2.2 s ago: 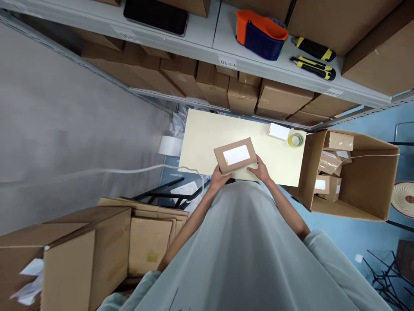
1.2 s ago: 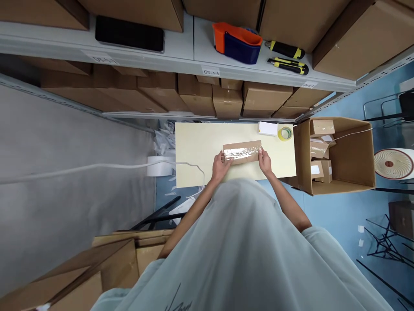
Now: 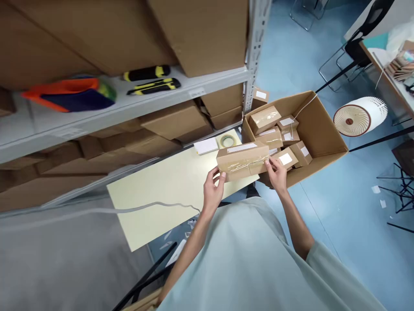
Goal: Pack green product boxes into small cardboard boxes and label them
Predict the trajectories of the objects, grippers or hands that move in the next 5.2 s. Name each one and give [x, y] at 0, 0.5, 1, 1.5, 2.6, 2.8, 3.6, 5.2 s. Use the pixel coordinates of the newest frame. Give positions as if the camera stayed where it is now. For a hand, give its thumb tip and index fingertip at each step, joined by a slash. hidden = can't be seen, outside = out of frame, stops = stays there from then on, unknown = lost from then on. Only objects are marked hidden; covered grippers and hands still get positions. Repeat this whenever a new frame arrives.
small sealed cardboard box with white label: [243, 162] [284, 153] [284, 157] stops
green product box with pink picture: hidden hidden hidden hidden [255, 310] [255, 310] [255, 310] outside
left hand: [223, 172]/[220, 167] [278, 158]/[274, 155] [256, 149]/[255, 149] [204, 191]/[210, 197] outside outside outside outside
right hand: [266, 161]/[264, 156] [311, 143]/[307, 143] [301, 136]/[294, 136] [248, 148]/[244, 148] outside outside outside outside

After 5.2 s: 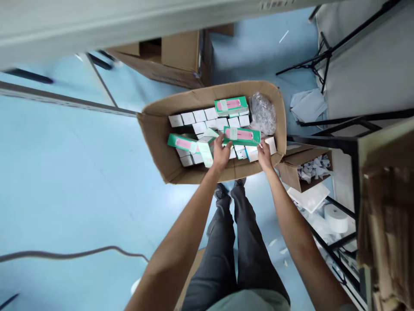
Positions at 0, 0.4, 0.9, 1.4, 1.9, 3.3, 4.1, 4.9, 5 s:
green product box with pink picture: [242, 136] [259, 165] hidden outside outside outside outside outside outside
left hand: [231, 141]/[226, 134] [244, 191]/[230, 164] unknown
right hand: [256, 141]/[258, 137] [287, 186]/[285, 171] unknown

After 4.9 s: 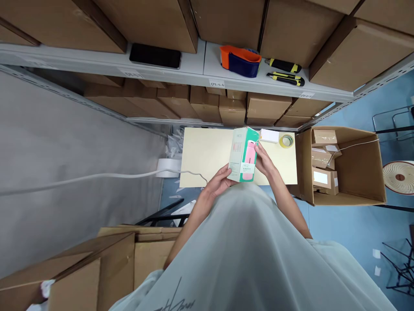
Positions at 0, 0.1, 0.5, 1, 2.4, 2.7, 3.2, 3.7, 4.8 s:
green product box with pink picture: [243, 155] [244, 155] [244, 158] [242, 158] [242, 157] [242, 157] [242, 160] [247, 165] [245, 164]
left hand: [232, 169]/[239, 162] [232, 170]/[239, 163] [238, 173]/[235, 163] [232, 175]/[236, 169] [229, 173]/[236, 169] [231, 168]/[234, 164] [237, 175]/[232, 161] [243, 177]/[239, 162] [241, 159]/[244, 165]
right hand: [253, 145]/[247, 136] [252, 147]/[248, 134] [248, 152]/[253, 135] [255, 149]/[252, 137] [254, 147]/[248, 137] [251, 150]/[253, 138] [247, 170]/[246, 150] [250, 176]/[251, 157] [250, 149]/[250, 156]

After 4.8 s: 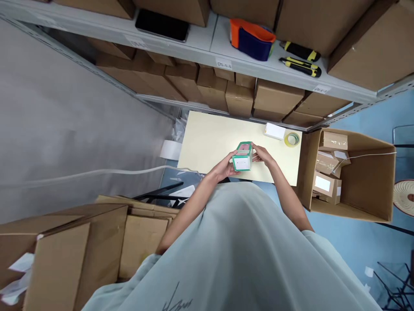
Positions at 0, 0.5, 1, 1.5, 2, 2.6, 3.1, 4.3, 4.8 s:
green product box with pink picture: [243, 156] [200, 135] [186, 127] [190, 126] stops
small unlabeled folding cardboard box: hidden hidden hidden hidden hidden hidden outside hidden [176, 253]
left hand: [238, 150]/[241, 157] [192, 148]/[191, 146] [183, 139]/[181, 136] [168, 143]/[166, 144] [144, 200]/[146, 208] outside outside outside [172, 237]/[162, 230]
right hand: [251, 142]/[250, 149] [207, 123]/[211, 120] [191, 121]/[197, 117] [189, 135]/[198, 130] [169, 176]/[171, 164] outside outside outside [236, 199]/[239, 177]

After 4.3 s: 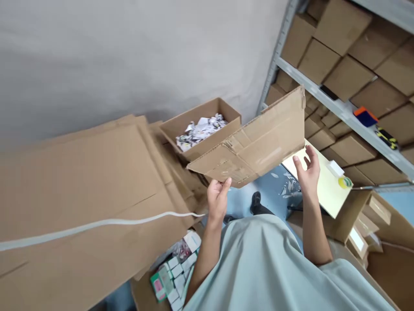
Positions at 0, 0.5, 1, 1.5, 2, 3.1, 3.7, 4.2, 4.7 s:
small unlabeled folding cardboard box: [256, 143] [334, 142] [333, 142] [327, 133] [331, 140] [336, 146] [336, 146] [340, 150] [324, 149]
left hand: [231, 178]/[227, 176] [292, 153]/[285, 149] [302, 146]/[300, 140] [303, 139]/[302, 135] [301, 146]/[304, 142] [306, 152]/[308, 144] [308, 149]/[308, 149] [312, 153]/[313, 154] [300, 150]/[300, 150]
right hand: [294, 157]/[305, 144] [337, 157]/[335, 153] [332, 163]/[328, 166] [320, 156]/[318, 162] [327, 163]/[322, 168] [328, 167]/[332, 164] [328, 164]/[324, 165] [334, 170]/[331, 171] [319, 165]/[317, 164]

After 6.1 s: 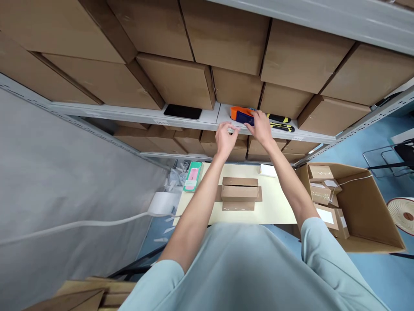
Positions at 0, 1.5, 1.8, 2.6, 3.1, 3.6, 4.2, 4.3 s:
orange and blue tape dispenser: [243, 116] [251, 192] [251, 194] [249, 199] [248, 201] [248, 208] stops
left hand: [237, 129]/[235, 131] [232, 198]/[232, 194] [231, 199]/[233, 194] [232, 206]/[236, 198] [232, 207]/[235, 198] [230, 208]/[237, 198] [234, 208]/[236, 200] [234, 208]/[236, 200]
right hand: [244, 122]/[249, 115] [255, 201]/[251, 196] [254, 205]/[252, 199] [252, 211]/[254, 202] [253, 212]/[255, 205] [252, 216]/[255, 211] stops

